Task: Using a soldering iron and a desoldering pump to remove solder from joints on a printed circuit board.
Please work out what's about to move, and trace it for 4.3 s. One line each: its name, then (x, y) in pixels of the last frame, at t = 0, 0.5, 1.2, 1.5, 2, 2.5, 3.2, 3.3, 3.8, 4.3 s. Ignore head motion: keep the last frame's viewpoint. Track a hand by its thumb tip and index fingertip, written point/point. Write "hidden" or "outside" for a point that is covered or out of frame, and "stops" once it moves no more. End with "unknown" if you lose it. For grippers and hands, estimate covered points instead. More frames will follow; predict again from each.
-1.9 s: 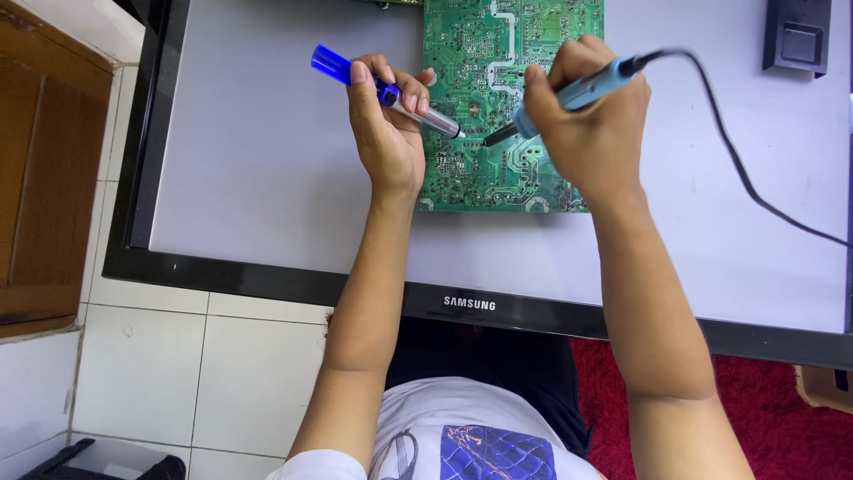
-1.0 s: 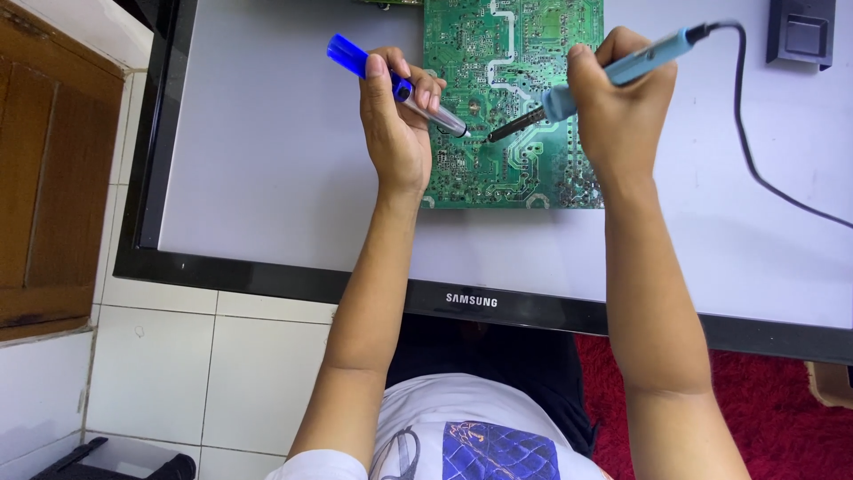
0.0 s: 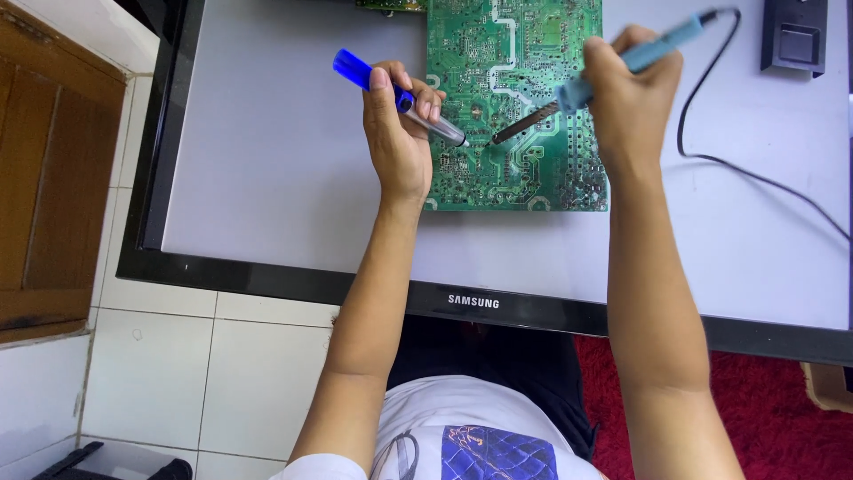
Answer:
light blue soldering iron: (592, 84) (606, 125) (602, 127) (585, 115) (578, 93) (601, 126) (604, 129) stops
blue and silver desoldering pump: (407, 104) (400, 104) (398, 110) (382, 117) (392, 140) (393, 133) (402, 117) stops
left hand: (377, 78)/(406, 88) (369, 80)/(401, 89) (359, 88)/(390, 95) (336, 100)/(369, 105) (347, 123)/(372, 129) (348, 105)/(375, 118) (361, 88)/(382, 100) stops
right hand: (589, 48)/(597, 77) (625, 92)/(636, 124) (621, 91)/(629, 129) (591, 75)/(614, 122) (571, 56)/(600, 91) (616, 91)/(629, 125) (626, 93)/(632, 128) (626, 94)/(632, 130) (627, 93)/(632, 130) (618, 98)/(629, 134)

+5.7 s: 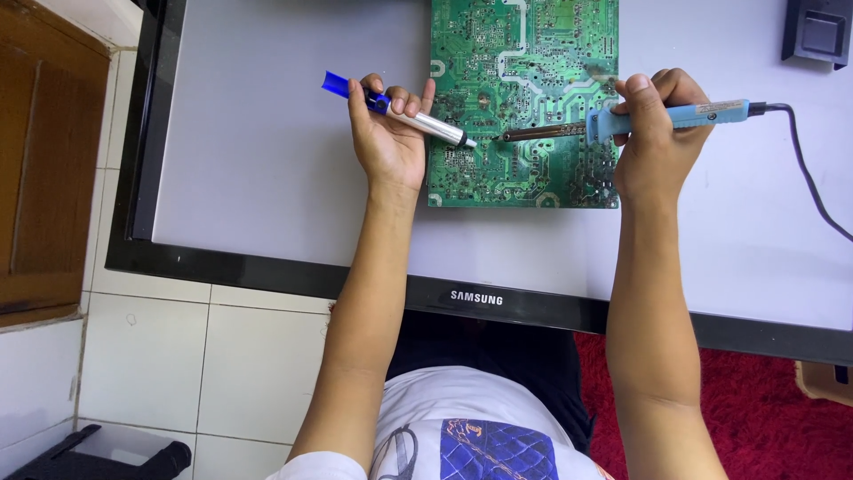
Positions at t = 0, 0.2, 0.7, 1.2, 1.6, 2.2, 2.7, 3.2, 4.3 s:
light blue soldering iron: (614, 123) (614, 122) (573, 91) (566, 89) (570, 92) (576, 96) (585, 98) (648, 134) (679, 127)
blue and silver desoldering pump: (399, 111) (399, 110) (399, 115) (381, 105) (385, 86) (417, 86) (431, 87) (456, 93) (411, 75)
left hand: (352, 81)/(379, 95) (353, 82)/(379, 96) (354, 85)/(379, 98) (329, 78)/(360, 89) (338, 57)/(376, 70) (387, 58)/(422, 69) (402, 59)/(437, 70) (441, 68)/(469, 81) (409, 46)/(425, 46)
right hand: (638, 78)/(645, 120) (637, 78)/(647, 119) (572, 41)/(599, 89) (563, 41)/(596, 89) (569, 44)/(595, 91) (574, 49)/(602, 96) (582, 52)/(611, 99) (665, 90)/(677, 142) (710, 80)/(706, 123)

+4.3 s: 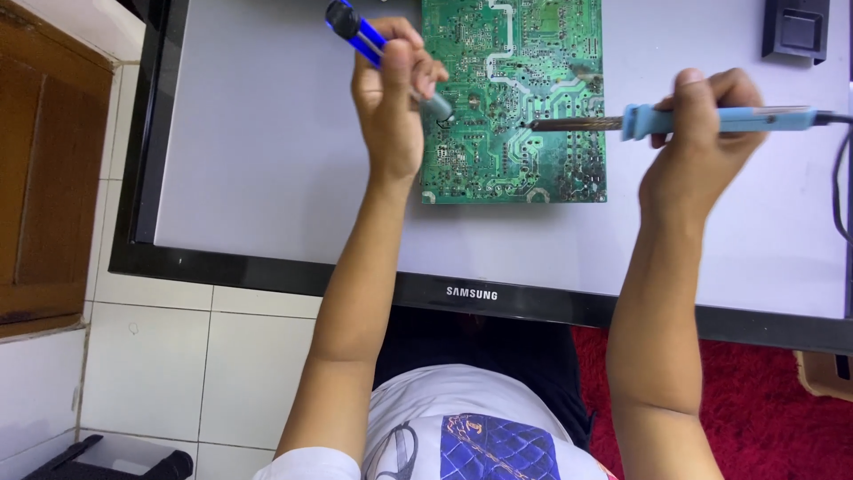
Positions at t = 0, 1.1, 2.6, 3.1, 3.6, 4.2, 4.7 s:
light blue soldering iron: (662, 121) (595, 121) (594, 127) (591, 124) (576, 106) (540, 94) (522, 81)
blue and silver desoldering pump: (404, 76) (383, 104) (349, 121) (379, 101) (381, 98) (346, 106) (332, 103)
left hand: (401, 49)/(416, 49) (379, 88)/(393, 95) (246, 105)/(327, 131) (372, 81)/(393, 86) (374, 80)/(391, 90) (329, 88)/(345, 93) (298, 87)/(322, 91)
right hand: (689, 75)/(688, 117) (611, 76)/(617, 123) (608, 81)/(616, 128) (605, 79)/(614, 126) (576, 62)/(603, 110) (535, 53)/(560, 91) (519, 40)/(554, 74)

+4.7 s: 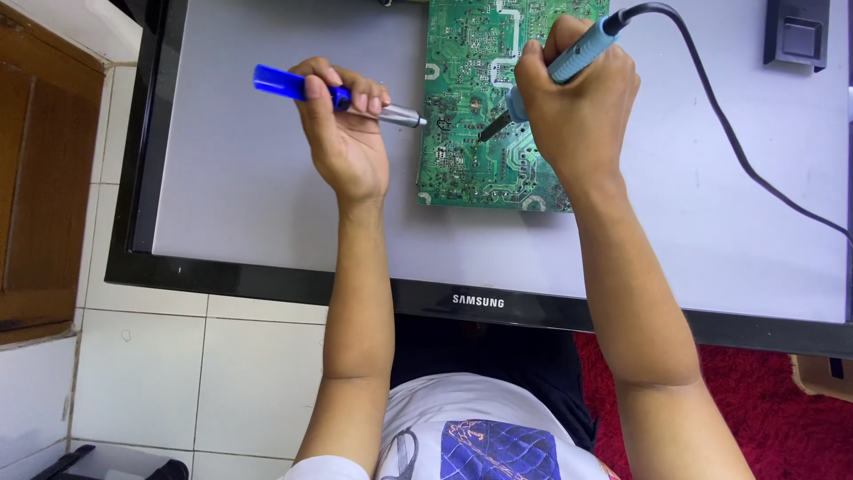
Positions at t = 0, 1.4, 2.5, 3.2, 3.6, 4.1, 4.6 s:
light blue soldering iron: (537, 88) (562, 98) (525, 97) (570, 115) (593, 148) (646, 149) (632, 141)
blue and silver desoldering pump: (344, 100) (363, 117) (364, 99) (418, 94) (437, 92) (454, 93) (353, 100)
left hand: (311, 82)/(334, 87) (314, 89)/(371, 122) (356, 78)/(373, 72) (409, 70)/(429, 65) (429, 69)/(447, 60) (484, 84)/(476, 62) (338, 74)/(346, 66)
right hand: (537, 47)/(570, 83) (559, 55)/(583, 98) (511, 59)/(538, 91) (573, 76)/(597, 116) (605, 105)/(615, 155) (673, 106)/(672, 158) (654, 97)/(657, 145)

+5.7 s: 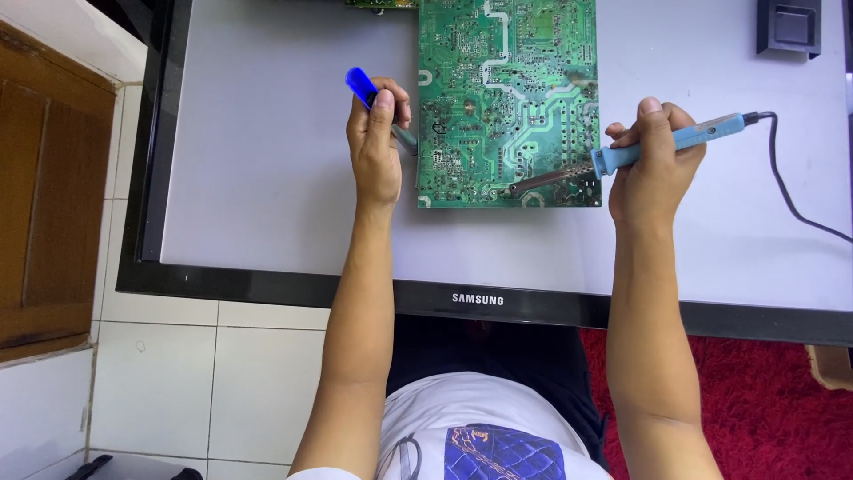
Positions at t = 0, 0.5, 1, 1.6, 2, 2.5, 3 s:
light blue soldering iron: (622, 156) (619, 158) (614, 164) (580, 167) (561, 159) (571, 142) (603, 148)
blue and silver desoldering pump: (385, 115) (349, 121) (393, 136) (396, 137) (397, 135) (396, 137) (387, 134)
left hand: (385, 96)/(403, 101) (331, 104)/(345, 106) (351, 118)/(363, 122) (353, 119)/(366, 124) (355, 117)/(367, 121) (355, 119)/(367, 123) (343, 116)/(356, 120)
right hand: (647, 102)/(643, 142) (642, 103)/(639, 145) (632, 109)/(632, 157) (588, 111)/(608, 167) (560, 100)/(589, 155) (585, 81)/(610, 139) (628, 95)/(635, 148)

